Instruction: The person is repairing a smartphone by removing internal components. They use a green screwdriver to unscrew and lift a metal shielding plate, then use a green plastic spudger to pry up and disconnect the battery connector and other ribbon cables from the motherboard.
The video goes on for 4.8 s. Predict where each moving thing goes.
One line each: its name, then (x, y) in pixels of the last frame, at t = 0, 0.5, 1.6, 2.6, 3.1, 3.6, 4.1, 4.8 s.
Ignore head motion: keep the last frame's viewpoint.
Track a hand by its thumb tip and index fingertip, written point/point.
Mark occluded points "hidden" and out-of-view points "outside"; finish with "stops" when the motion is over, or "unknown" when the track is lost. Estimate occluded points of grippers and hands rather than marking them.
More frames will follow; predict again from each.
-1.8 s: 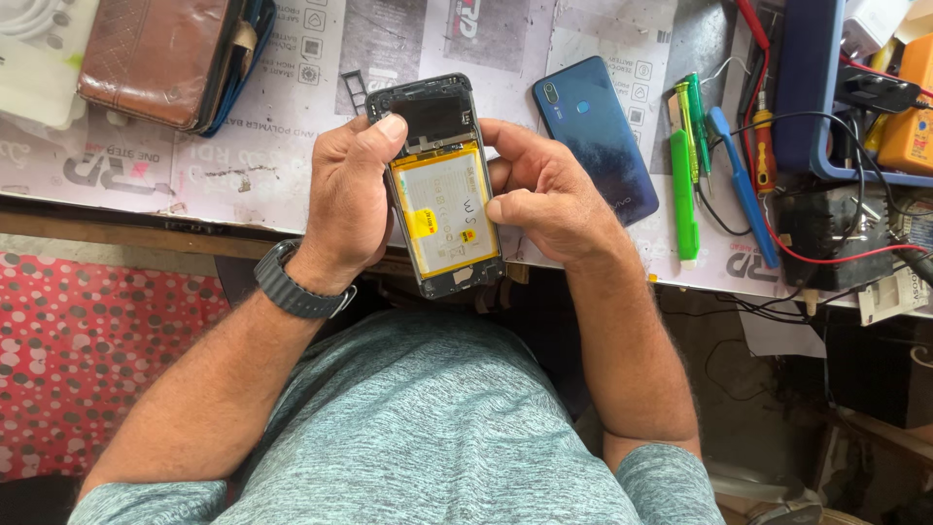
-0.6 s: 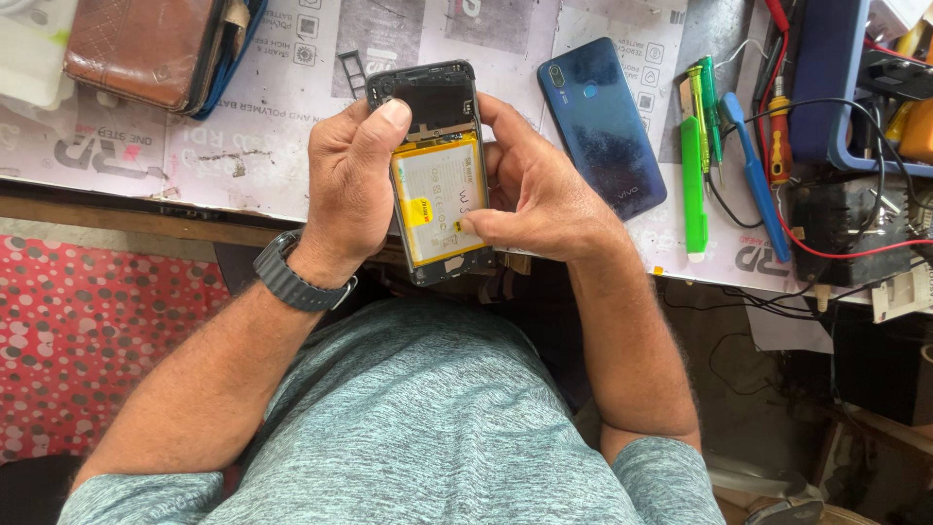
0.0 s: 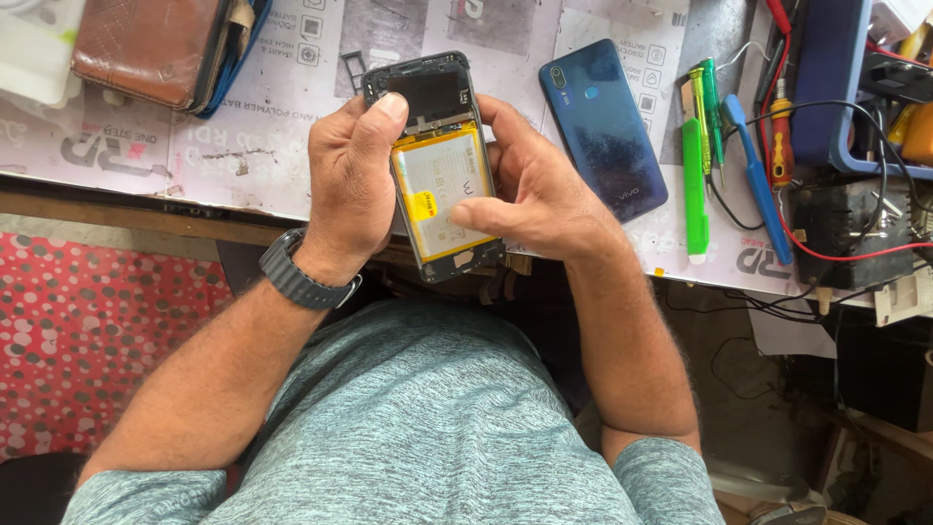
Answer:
left hand: (389, 105)/(428, 111) (385, 109)/(429, 116) (378, 111)/(427, 118) (377, 111)/(427, 122) (371, 110)/(426, 127) (350, 108)/(420, 130) (389, 162)/(432, 122) (378, 166)/(430, 121)
right hand: (453, 215)/(445, 101) (467, 203)/(446, 108) (465, 204)/(439, 114) (463, 205)/(439, 117) (464, 206)/(439, 118) (464, 203)/(442, 121) stops

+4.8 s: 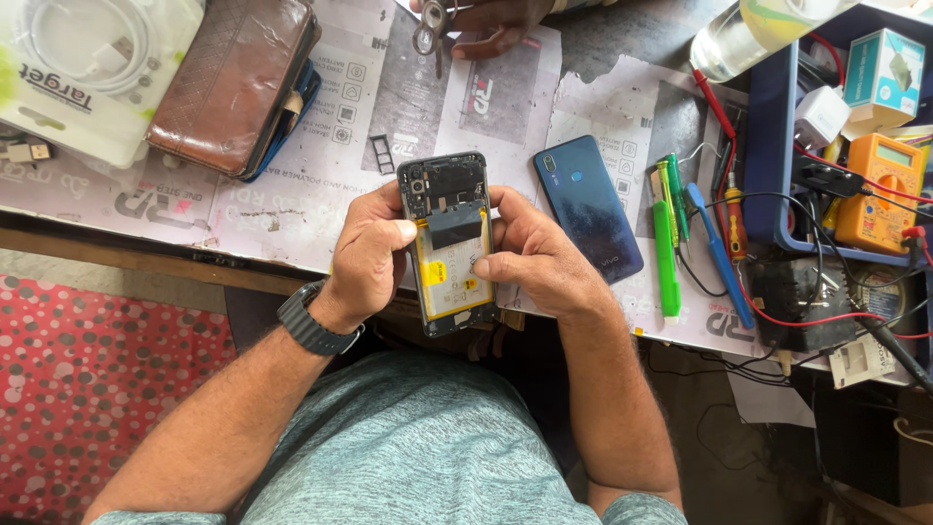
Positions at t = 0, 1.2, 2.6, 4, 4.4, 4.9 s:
opened smartphone with exposed battery: (448, 244) (450, 247) (471, 241) (472, 243) (473, 245) (482, 237)
left hand: (407, 230)/(451, 197) (402, 235)/(448, 196) (432, 230)/(451, 207) (443, 238)/(457, 212) (443, 239)/(456, 214) (464, 249)/(472, 241)
right hand: (477, 266)/(461, 202) (479, 265)/(459, 203) (504, 243)/(464, 192) (505, 245)/(458, 195) (504, 245)/(458, 196) (517, 235)/(477, 190)

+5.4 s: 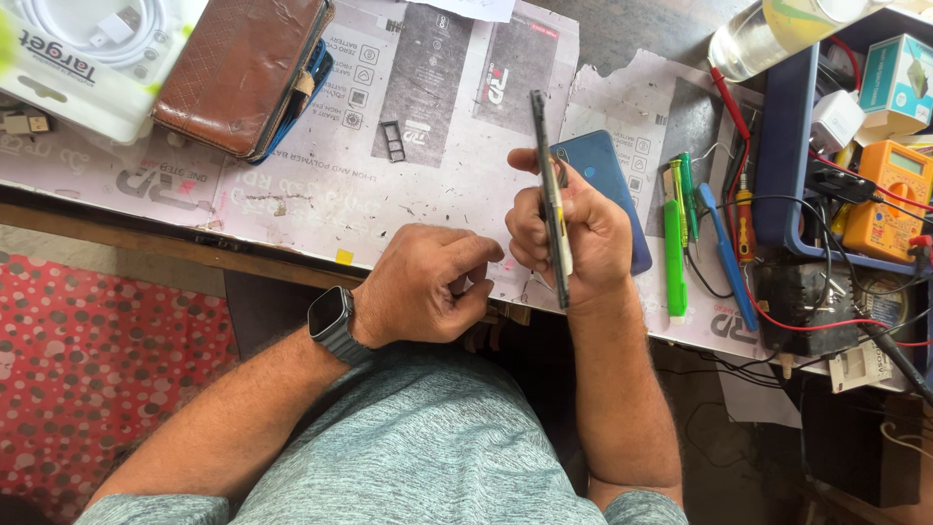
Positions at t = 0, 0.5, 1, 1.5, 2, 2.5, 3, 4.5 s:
opened smartphone with exposed battery: (551, 201) (557, 200) (553, 203) (540, 208) (496, 206) (504, 210) (503, 213) (436, 189)
left hand: (483, 280)/(493, 265) (481, 280)/(492, 264) (482, 281)/(494, 262) (480, 280)/(496, 258) (472, 245)/(484, 183) (477, 248)/(492, 199) (475, 247)/(491, 196) (412, 216)/(419, 165)
right hand: (564, 201)/(517, 157) (566, 204)/(515, 158) (567, 202)/(512, 162) (559, 207)/(510, 164) (517, 219)/(514, 170) (512, 219)/(515, 174) (540, 206)/(514, 167) (578, 239)/(649, 184)

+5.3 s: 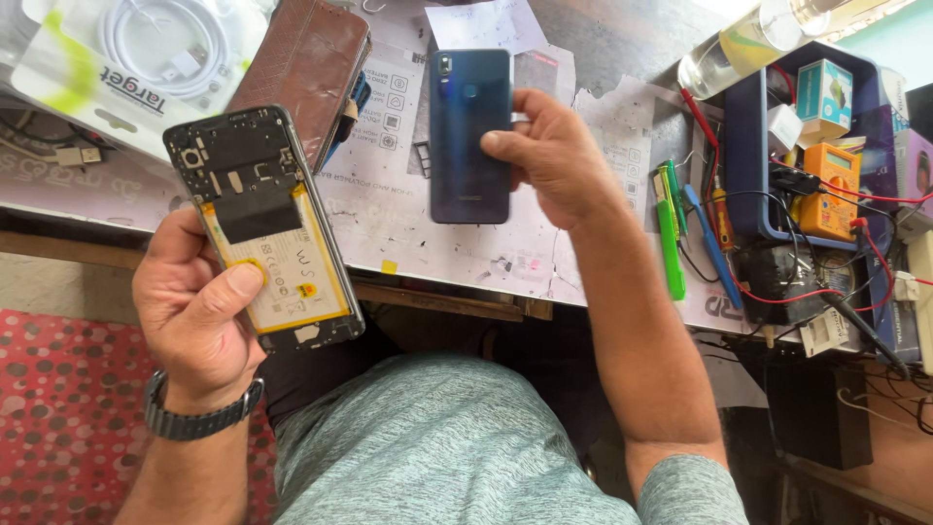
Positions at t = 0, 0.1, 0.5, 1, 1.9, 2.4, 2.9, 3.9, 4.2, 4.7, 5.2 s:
opened smartphone with exposed battery: (265, 230) (264, 242) (289, 252) (317, 264) (301, 253) (504, 222) (537, 232) (531, 215) (531, 222) stops
blue phone back cover: (471, 137) (499, 142) (499, 153) (499, 153) (407, 163) (385, 145) stops
black SIM card tray: (423, 159) (423, 159) (423, 159) (408, 188) (387, 157) (375, 140) stops
light green precision screwdriver: (669, 201) (669, 201) (669, 201) (669, 201) (669, 201) (669, 201) (666, 211) (621, 166) (605, 160) (597, 162) (586, 148)
left hand: (248, 269)/(235, 218) (246, 276)/(233, 225) (266, 278)/(260, 233) (293, 289)/(291, 243) (268, 281)/(265, 236) (498, 230)/(496, 212) (525, 255)/(501, 214) (534, 300)/(534, 208) (532, 304)/(535, 219) stops
right hand: (485, 137)/(487, 104) (510, 146)/(517, 106) (434, 172)/(449, 153) (425, 194)/(417, 183) (426, 180)/(438, 160) (658, 235)/(671, 226) (671, 233)/(672, 229) (602, 187)/(649, 151) (582, 189)/(630, 149) (577, 195)/(623, 154) (576, 192)/(601, 154)

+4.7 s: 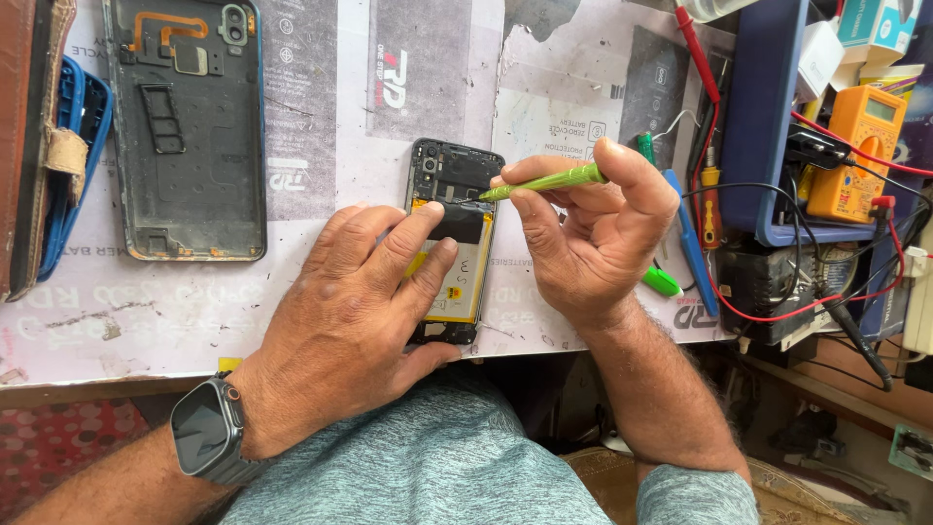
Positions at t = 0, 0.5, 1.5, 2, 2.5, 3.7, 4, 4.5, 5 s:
light green precision screwdriver: (545, 182) (503, 220) (498, 216) (505, 207) (504, 208) (503, 215) (506, 205) (505, 212) (514, 199)
right hand: (521, 204)/(596, 156) (501, 248)/(540, 206) (507, 234)/(522, 205) (514, 219)/(525, 187) (513, 214)/(524, 187) (515, 230)/(521, 194) (509, 227)/(516, 192) (506, 220)/(519, 181) (507, 207)/(529, 163)

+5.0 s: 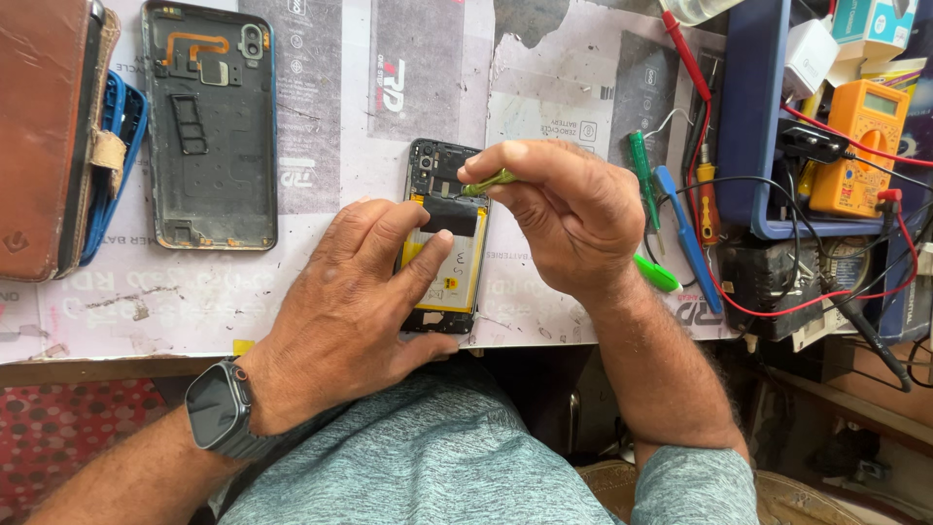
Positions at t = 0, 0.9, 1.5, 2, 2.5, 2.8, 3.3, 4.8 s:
light green precision screwdriver: (490, 182) (618, 138) (563, 131) (563, 130) (530, 159) (539, 158) (538, 157) (547, 141)
left hand: (452, 354)/(447, 236) (318, 189)/(297, 191) (446, 244)/(435, 186) (443, 249)/(430, 192) stops
right hand: (492, 197)/(506, 153) (617, 142)/(692, 84) (554, 139)/(602, 89) (558, 133)/(612, 88) (523, 167)/(552, 128) (543, 155)/(564, 127) (544, 162)/(563, 132) (548, 151)/(564, 117)

